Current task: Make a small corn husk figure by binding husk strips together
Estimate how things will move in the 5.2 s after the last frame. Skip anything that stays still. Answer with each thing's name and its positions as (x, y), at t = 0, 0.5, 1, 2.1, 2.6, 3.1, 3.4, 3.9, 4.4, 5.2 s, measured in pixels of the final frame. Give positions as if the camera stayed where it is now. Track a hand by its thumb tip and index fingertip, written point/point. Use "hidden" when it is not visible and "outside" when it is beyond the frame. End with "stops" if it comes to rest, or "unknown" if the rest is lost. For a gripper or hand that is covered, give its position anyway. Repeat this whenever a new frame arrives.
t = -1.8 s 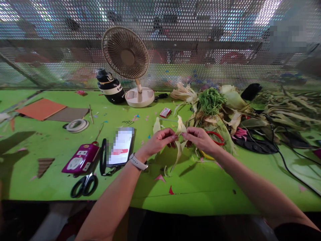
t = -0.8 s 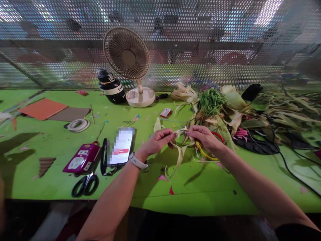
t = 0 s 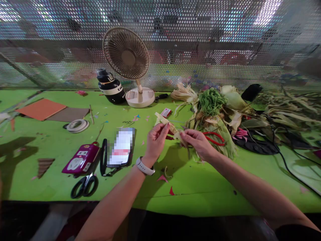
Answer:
pale corn husk piece: (169, 127) (165, 128) (153, 129) (170, 136) (170, 135) (172, 135) stops
bundle of green strands: (211, 102) (211, 102) (211, 102) (244, 83) (306, 19) (229, 88) (233, 89) stops
brown corn silk tuft: hidden hidden hidden hidden hidden hidden (217, 110) (249, 73) (211, 107) hidden
left hand: (171, 126)/(172, 127) (178, 133)/(178, 135) (151, 118)/(153, 124) (173, 129)/(170, 134) (173, 129)/(169, 136) (175, 130)/(172, 137) (176, 131)/(173, 137) stops
right hand: (181, 136)/(182, 141) (182, 134)/(180, 135) (186, 131)/(188, 135) (261, 72)/(260, 75) outside (238, 85)/(237, 84) (221, 114)/(213, 111) (247, 67)/(242, 67) (213, 110)/(211, 110) (225, 99)/(226, 95)

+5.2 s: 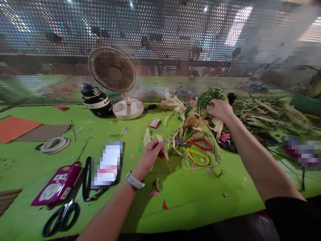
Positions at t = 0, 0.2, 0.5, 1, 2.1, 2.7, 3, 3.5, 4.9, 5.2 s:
pale corn husk piece: (164, 147) (164, 146) (168, 141) (173, 141) (147, 150) (151, 142) (150, 143) (154, 148) hidden (152, 149)
long pale husk strip: hidden hidden hidden hidden (175, 149) (166, 171) (171, 178) stops
bundle of green strands: (211, 98) (211, 98) (211, 98) (211, 98) (211, 98) (211, 98) (211, 98) (211, 98) hidden (242, 112)
left hand: (167, 142)/(163, 149) (169, 143)/(165, 146) (173, 146)/(170, 150) (176, 151)/(173, 155) (151, 135)/(153, 138) (150, 143)/(148, 144) (149, 141)/(148, 143) (157, 143)/(153, 145) unknown
right hand: (207, 108)/(208, 105) (192, 124)/(188, 123) (174, 144)/(172, 142) (173, 139)/(171, 142) (177, 129)/(178, 133) (162, 159)/(163, 159) (173, 142)/(170, 140) (175, 141)/(175, 145) unknown

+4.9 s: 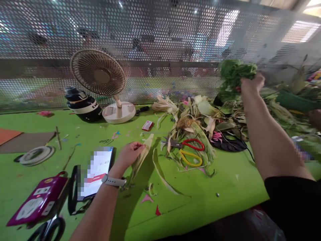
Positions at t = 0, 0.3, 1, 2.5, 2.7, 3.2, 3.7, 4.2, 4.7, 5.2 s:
pale corn husk piece: hidden (144, 153) (151, 148) (155, 150) (155, 150) (155, 145) (155, 141) (153, 141) (154, 135) (187, 118)

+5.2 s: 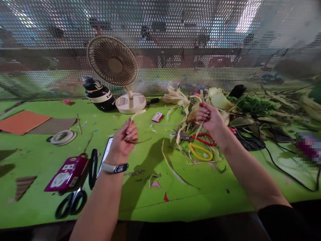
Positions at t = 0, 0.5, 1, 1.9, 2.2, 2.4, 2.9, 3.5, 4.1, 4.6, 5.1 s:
pale corn husk piece: (200, 110) (174, 129) (156, 134) (156, 137) (163, 138) (162, 138) (167, 134) (170, 133) (169, 134) (169, 135) (169, 136)
long pale husk strip: (173, 170) (173, 170) (173, 170) (167, 144) (162, 142) (161, 142) hidden hidden hidden hidden hidden
narrow pale husk strip: (133, 119) (147, 131) hidden hidden (147, 130) stops
left hand: (134, 122)/(132, 124) (148, 130)/(146, 128) (155, 127)/(156, 130) (160, 130)/(160, 129) (162, 134)/(163, 131) (162, 134)/(164, 133) (170, 139)/(171, 137) (170, 139)/(170, 143) (169, 139)/(171, 143) (169, 138)/(170, 142) (171, 139)/(169, 145)
right hand: (200, 103)/(203, 106) (173, 129)/(172, 127) (159, 142)/(160, 145) (165, 140)/(168, 143) (160, 141)/(164, 143) (160, 143)/(163, 145) (171, 132)/(169, 134) (168, 135)/(171, 135) (168, 134)/(172, 136) (169, 135)/(170, 131) (169, 136)/(171, 134)

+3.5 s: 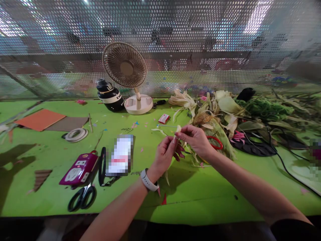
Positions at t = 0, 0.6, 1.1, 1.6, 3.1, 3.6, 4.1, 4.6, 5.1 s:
pale corn husk piece: (177, 134) (177, 135) (177, 136) (176, 138) (164, 124) (140, 116) (137, 115) (163, 124) (176, 149)
thin green tying strand: hidden hidden hidden hidden hidden (164, 127) (165, 126) (178, 135) (178, 152)
left hand: (177, 140)/(177, 144) (177, 140)/(178, 144) (177, 139)/(177, 144) (178, 140)/(176, 146) (172, 136)/(171, 136) (151, 123)/(152, 123) (147, 122)/(149, 122) (168, 133)/(168, 135) (180, 152)/(176, 156)
right hand: (175, 136)/(179, 136) (176, 135)/(179, 137) (176, 136)/(177, 132) (176, 137)/(178, 135) (175, 149)/(168, 151) (176, 136)/(170, 136) (168, 130)/(169, 131) (187, 133)/(185, 135) (180, 152)/(183, 155)

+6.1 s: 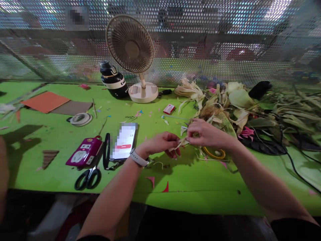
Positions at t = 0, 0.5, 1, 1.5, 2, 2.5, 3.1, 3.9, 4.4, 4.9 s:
pale corn husk piece: (181, 143) (177, 121) (174, 122) (173, 121) (172, 122) (172, 120) (172, 122) (172, 123) (171, 124) (171, 126)
thin green tying strand: (185, 139) (184, 124) (179, 125) (178, 123) (176, 124) (174, 126) (175, 125) (175, 124) (175, 126) (175, 129)
left hand: (185, 146)/(183, 148) (178, 123)/(180, 125) (178, 125)/(176, 121) (175, 122)/(171, 122) (174, 122)/(173, 123) (169, 120)/(167, 115) (166, 122)/(169, 118) (173, 122)/(169, 112) (173, 122)/(172, 123) (174, 125)/(176, 122)
right hand: (189, 139)/(192, 142) (186, 123)/(190, 129) (183, 125)/(186, 131) (183, 125)/(185, 130) (181, 127)/(182, 130) (178, 129)/(180, 133) stops

